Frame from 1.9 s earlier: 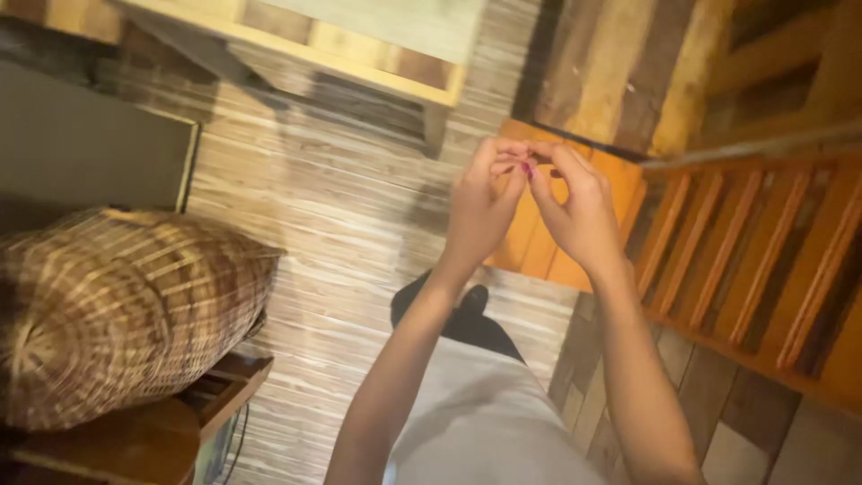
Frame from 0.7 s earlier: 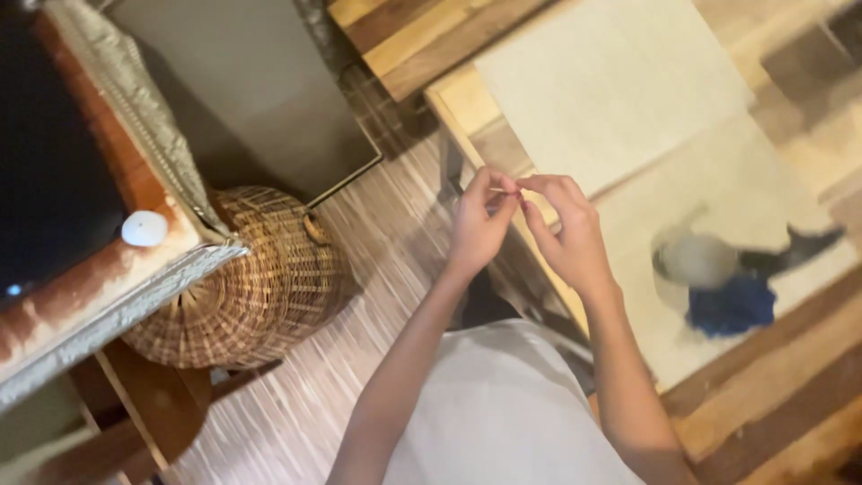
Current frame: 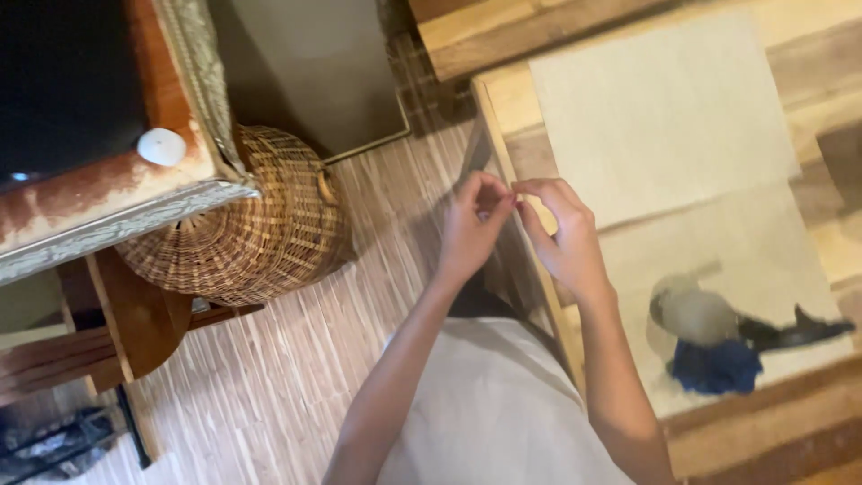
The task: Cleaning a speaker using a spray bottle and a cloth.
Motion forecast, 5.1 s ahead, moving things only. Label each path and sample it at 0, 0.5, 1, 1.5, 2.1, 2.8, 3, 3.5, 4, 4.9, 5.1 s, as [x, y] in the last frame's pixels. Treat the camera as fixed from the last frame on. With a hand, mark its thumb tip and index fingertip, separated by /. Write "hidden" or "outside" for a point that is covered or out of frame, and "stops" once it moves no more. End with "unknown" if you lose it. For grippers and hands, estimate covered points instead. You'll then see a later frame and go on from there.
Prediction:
translucent spray bottle with black trigger: [725, 322] [725, 322] [725, 322] [731, 325] [686, 296] [526, 166] [480, 118] [411, 4] outside outside outside
left hand: [511, 196]/[503, 195] [576, 284]/[572, 277] [740, 358]/[738, 335] [783, 354]/[792, 320] [727, 313]/[725, 282] [501, 159]/[528, 123] [452, 119]/[456, 60] [423, 16]/outside outside outside outside
right hand: [525, 205]/[520, 188] [597, 304]/[598, 286] [772, 382]/[801, 362] [750, 334]/[831, 309] [699, 292]/[758, 263] [519, 149]/[554, 97] [462, 98]/[482, 44] outside outside outside outside

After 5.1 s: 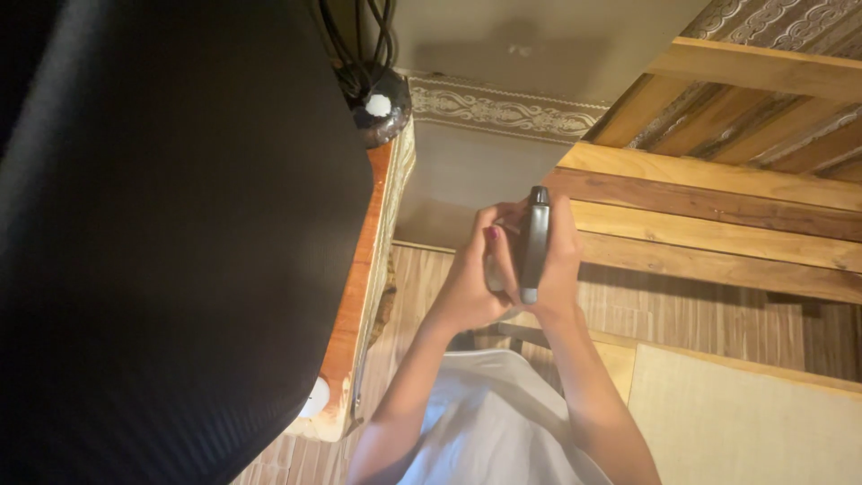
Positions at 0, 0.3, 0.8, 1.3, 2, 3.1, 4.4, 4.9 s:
translucent spray bottle with black trigger: [521, 251] [548, 252] [515, 251] [518, 263] [531, 326] outside outside outside
left hand: [533, 289]/[514, 204] [552, 288]/[536, 204] [524, 285]/[500, 198] [530, 299]/[499, 209] [545, 365]/[523, 264] outside/[513, 459] outside/[421, 481] outside
right hand: [495, 228]/[526, 210] [526, 226]/[551, 211] [495, 235]/[514, 208] [494, 243]/[517, 222] [509, 303]/[536, 282] outside outside outside

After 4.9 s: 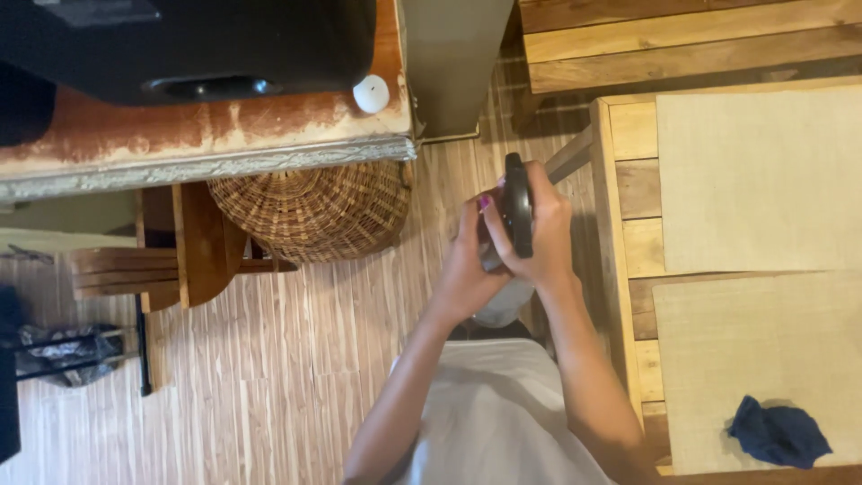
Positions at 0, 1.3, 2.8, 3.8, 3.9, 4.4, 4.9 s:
translucent spray bottle with black trigger: [509, 222] [573, 215] [685, 307] [779, 421] [775, 416] [802, 356] [798, 346]
left hand: [525, 262]/[491, 190] [580, 240]/[544, 157] [687, 334]/[711, 248] [763, 434]/[810, 390] [761, 431]/[805, 391] [780, 374]/[843, 338] [775, 374]/[783, 336]
right hand: [488, 200]/[505, 185] [550, 188]/[577, 151] [693, 282]/[739, 265] [787, 407]/[837, 404] [779, 406]/[837, 405] [798, 357]/[859, 352] [799, 362]/[846, 358]

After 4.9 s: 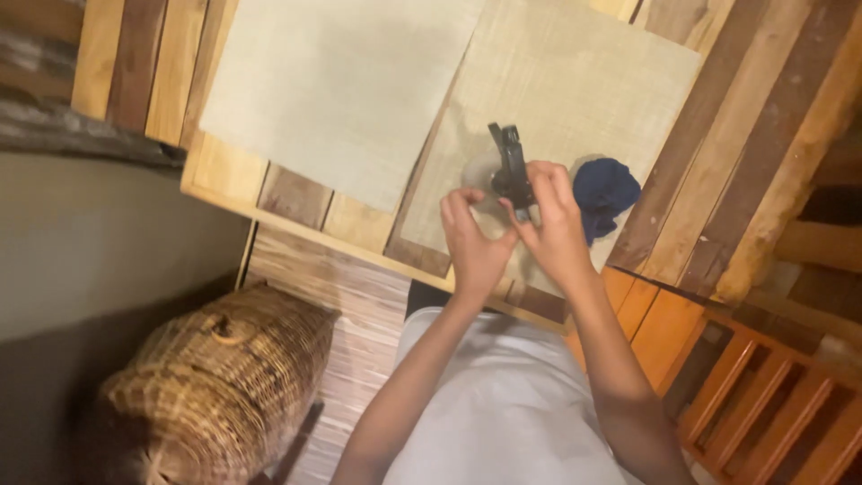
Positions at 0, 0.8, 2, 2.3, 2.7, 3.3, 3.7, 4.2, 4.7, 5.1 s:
dark blue cloth: [603, 195] [593, 191] [380, 339] [258, 399] [126, 388] outside outside outside hidden outside
left hand: [517, 219]/[480, 194] [602, 212]/[571, 180] [384, 342]/[360, 328] [282, 405]/[248, 399] [153, 403]/[151, 396] outside outside outside unknown
right hand: [508, 205]/[520, 169] [609, 210]/[615, 184] [373, 394]/[356, 378] [242, 454]/[203, 425] [111, 432]/[45, 414] outside outside outside unknown

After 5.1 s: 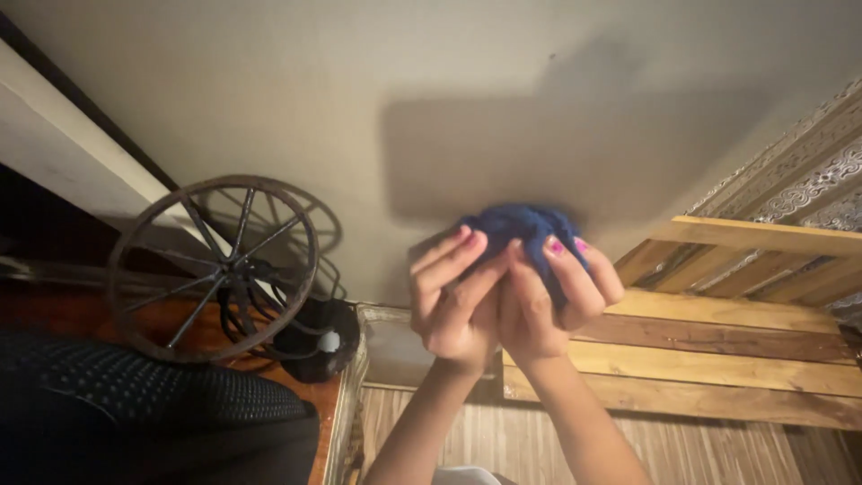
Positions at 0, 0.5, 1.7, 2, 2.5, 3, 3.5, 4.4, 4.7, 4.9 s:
dark blue cloth: [523, 238] [568, 210] [579, 213] [551, 239] [444, 272] [470, 309] [501, 330] [454, 328] [503, 320] [488, 323]
left hand: [515, 261]/[502, 253] [557, 233]/[543, 228] [558, 237]/[541, 225] [540, 260]/[525, 253] [424, 290]/[419, 287] [445, 321]/[445, 318] [479, 338]/[480, 337] [445, 345]/[440, 337] [487, 337]/[485, 336] [466, 337]/[467, 335]
right hand: [510, 248]/[509, 258] [558, 222]/[556, 216] [569, 201]/[568, 201] [539, 239]/[540, 244] [432, 280]/[434, 287] [455, 319]/[455, 321] [488, 327]/[491, 342] [452, 332]/[453, 329] [506, 324]/[515, 314] [489, 324]/[490, 322]

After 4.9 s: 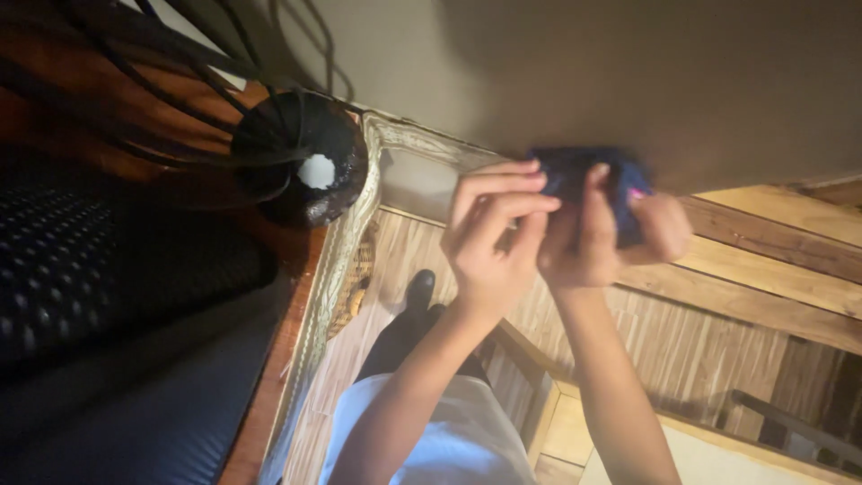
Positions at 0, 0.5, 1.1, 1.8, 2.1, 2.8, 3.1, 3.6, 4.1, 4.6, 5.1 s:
dark blue cloth: [586, 186] [551, 174] [448, 147] [538, 195] [475, 180] [508, 213] [516, 253] [498, 413] outside outside outside
left hand: [543, 200]/[549, 199] [514, 187]/[508, 164] [434, 182]/[411, 146] [493, 225]/[493, 191] [464, 223]/[444, 186] [512, 249]/[500, 218] [493, 268]/[478, 244] [489, 394]/[488, 372] outside outside outside
right hand: [580, 185]/[590, 184] [531, 179]/[537, 193] [437, 177]/[430, 166] [511, 199]/[516, 205] [463, 201]/[455, 190] [496, 224]/[500, 221] [510, 264]/[514, 253] [495, 443]/[541, 427] outside outside outside

